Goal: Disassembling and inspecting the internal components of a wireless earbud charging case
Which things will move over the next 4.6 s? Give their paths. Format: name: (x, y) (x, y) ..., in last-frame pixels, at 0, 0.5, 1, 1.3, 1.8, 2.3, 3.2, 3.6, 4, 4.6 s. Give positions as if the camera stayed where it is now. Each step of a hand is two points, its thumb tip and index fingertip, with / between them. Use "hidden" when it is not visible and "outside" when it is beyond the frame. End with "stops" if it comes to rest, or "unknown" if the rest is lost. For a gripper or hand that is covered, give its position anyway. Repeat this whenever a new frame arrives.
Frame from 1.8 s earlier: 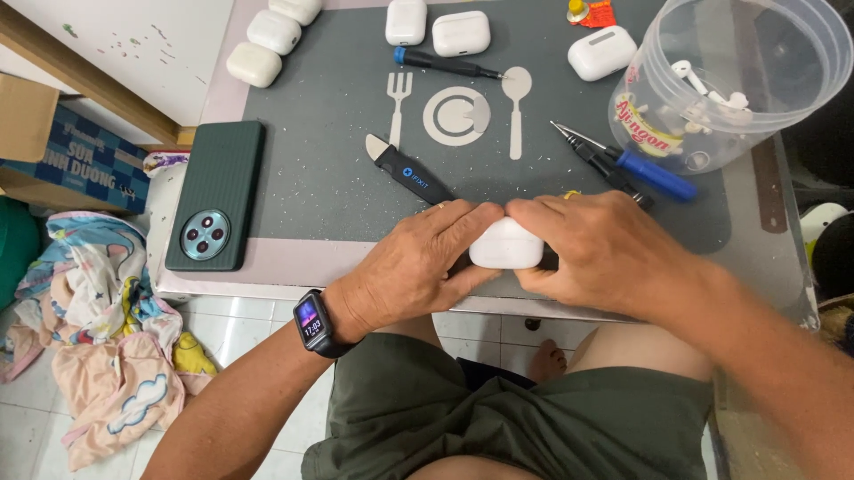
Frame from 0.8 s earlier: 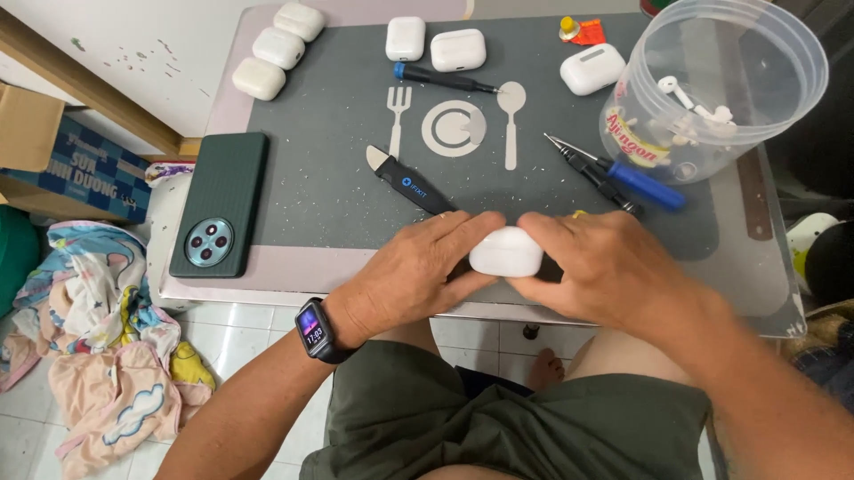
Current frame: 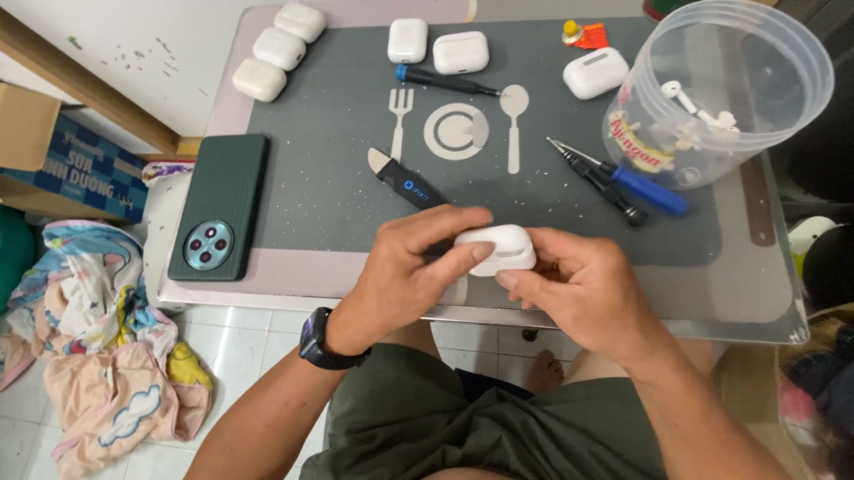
white earbud charging case: (498, 249) (497, 234) (508, 240) (516, 242) (506, 225) (512, 224) (531, 254) (532, 241) (508, 221) (498, 239)
left hand: (485, 246)/(496, 215) (483, 238)/(479, 203) (509, 256)/(518, 227) (526, 263)/(526, 233) (488, 235)/(518, 244) (452, 227)/(514, 244) (494, 273)/(519, 246) (499, 259)/(518, 236) (461, 232)/(488, 202) (488, 267)/(488, 222)
right hand: (509, 282)/(504, 246) (512, 263)/(503, 229) (545, 233)/(519, 226) (557, 230)/(531, 233) (515, 252)/(531, 203) (555, 230)/(543, 211) (580, 248)/(540, 237) (574, 236)/(535, 235) (546, 221)/(515, 225) (513, 257)/(497, 244)

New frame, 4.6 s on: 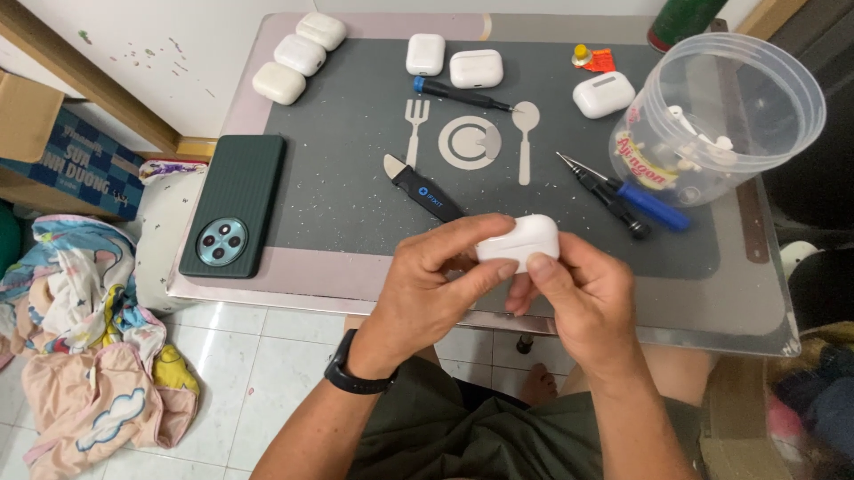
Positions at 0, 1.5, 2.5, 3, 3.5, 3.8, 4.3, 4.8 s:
white earbud charging case: (519, 243) (493, 250) (512, 253) (509, 232) (507, 233) (522, 239) (518, 249) (510, 244)
left hand: (509, 268)/(511, 225) (494, 262)/(478, 207) (507, 266)/(497, 218) (498, 236)/(497, 209) (479, 231)/(489, 217) (502, 259)/(502, 219) (506, 263)/(497, 207) (497, 253)/(475, 188)
right hand: (532, 260)/(514, 249) (497, 282)/(509, 239) (494, 278)/(505, 304) (502, 269)/(514, 309) (524, 261)/(510, 233) (532, 267)/(544, 214) (555, 244)/(542, 227) (505, 293)/(521, 214)

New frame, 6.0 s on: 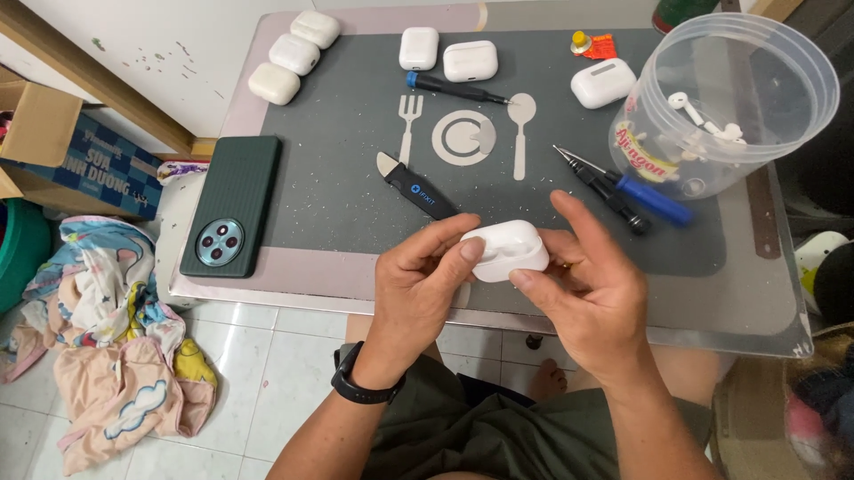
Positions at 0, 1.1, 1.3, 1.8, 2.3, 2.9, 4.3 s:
white earbud charging case: (506, 251) (505, 248) (515, 246) (513, 242) (511, 233) (520, 242) (531, 232)
left hand: (475, 247)/(478, 224) (477, 251)/(489, 271) (481, 253)/(508, 288) (480, 251)/(502, 268) (482, 237)/(502, 235) (491, 246)/(500, 227) (500, 208)/(499, 267)
right hand: (519, 277)/(557, 197) (532, 284)/(576, 186) (540, 282)/(579, 192) (536, 279)/(562, 210) (538, 243)/(510, 242) (554, 245)/(527, 265) (561, 186)/(543, 196)

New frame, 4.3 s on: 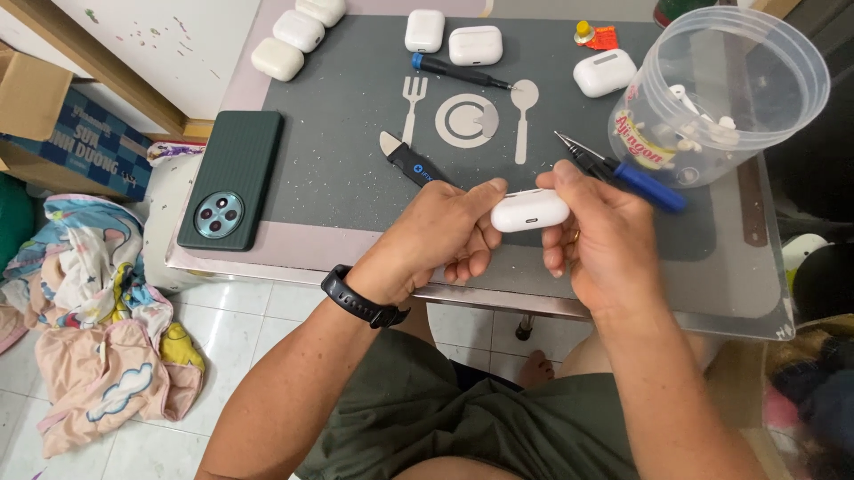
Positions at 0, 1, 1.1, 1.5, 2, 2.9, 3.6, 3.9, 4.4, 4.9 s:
white earbud charging case: (530, 211) (497, 202) (495, 203) (485, 208) (484, 202) (495, 231) (493, 232) (497, 232) (505, 233) (514, 222)
screwdriver with thick blue handle: (627, 175) (627, 175) (627, 175) (629, 182) (684, 190) (576, 178) stops
left hand: (501, 186)/(498, 244) (495, 220)/(500, 196) (491, 220)/(496, 195) (480, 223)/(487, 196) (477, 219)/(483, 188) (481, 246)/(486, 205) (460, 211)/(466, 189) (479, 238)/(461, 188) (505, 236)/(496, 267) (517, 249)/(527, 234)
right hand: (561, 167)/(542, 178) (618, 205)/(639, 179) (626, 195)/(646, 179) (644, 198)/(657, 203) (717, 214)/(755, 195) (498, 262)/(498, 228) (502, 269)/(497, 241) (514, 268)/(511, 244) (544, 243)/(521, 227) (579, 190)/(533, 194)

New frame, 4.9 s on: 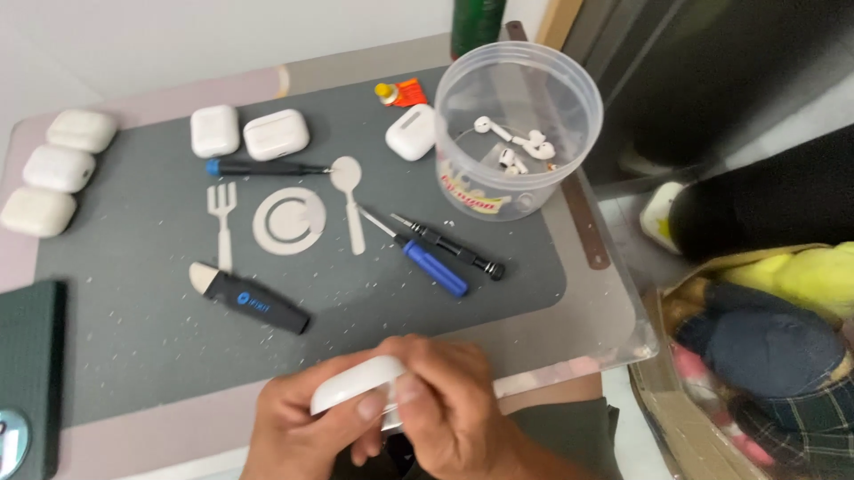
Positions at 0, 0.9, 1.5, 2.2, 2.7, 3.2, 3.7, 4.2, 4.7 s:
white earbud charging case: (360, 391) (323, 409) (330, 398) (298, 324) (300, 396) (332, 368) (331, 362) (353, 387) (362, 409)
clear plastic tub of earbuds: (515, 129) (559, 223) (560, 245) (547, 176) stops
left hand: (384, 397)/(397, 359) (351, 420)/(353, 384) (348, 405)/(350, 373) (280, 327)/(322, 337) (276, 360)/(332, 436) (325, 364)/(339, 427) (332, 370)/(353, 421) (289, 405)/(320, 442) (330, 428)/(339, 405)
right hand: (403, 376)/(365, 364) (575, 332)/(585, 324) (579, 354)/(582, 328) (644, 446)/(686, 430) (312, 465)/(329, 352) (333, 415)/(356, 330) (325, 402)/(349, 342) (368, 406)/(372, 335) (372, 427)/(375, 370)

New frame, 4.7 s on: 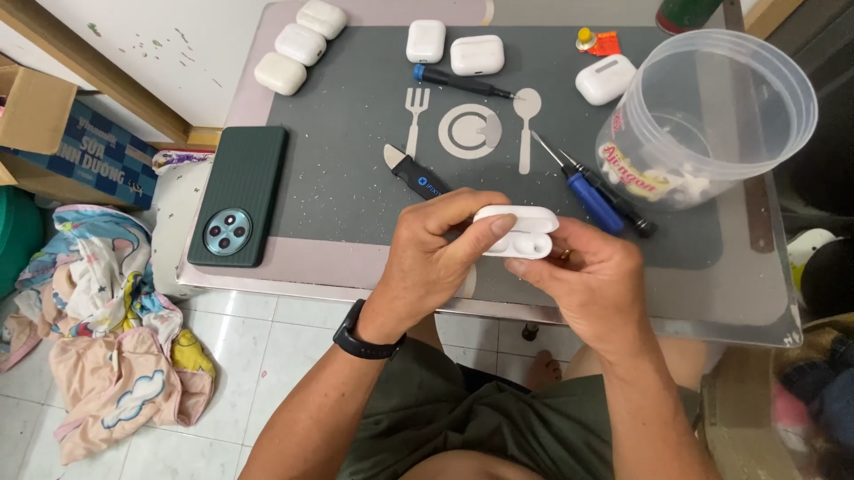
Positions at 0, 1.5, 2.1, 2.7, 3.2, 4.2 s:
white earbud charging case: (516, 232) (494, 233) (490, 237) (493, 234) (489, 229) (501, 239)
left hand: (508, 217)/(516, 206) (479, 238)/(484, 193) (476, 223)/(481, 190) (485, 218)/(486, 187) (472, 213)/(469, 183) (478, 230)/(474, 194)
right hand: (507, 263)/(521, 221) (515, 229)/(517, 205) (498, 246)/(510, 231) (507, 227)/(504, 208) (501, 231)/(501, 196) (504, 248)/(501, 226)

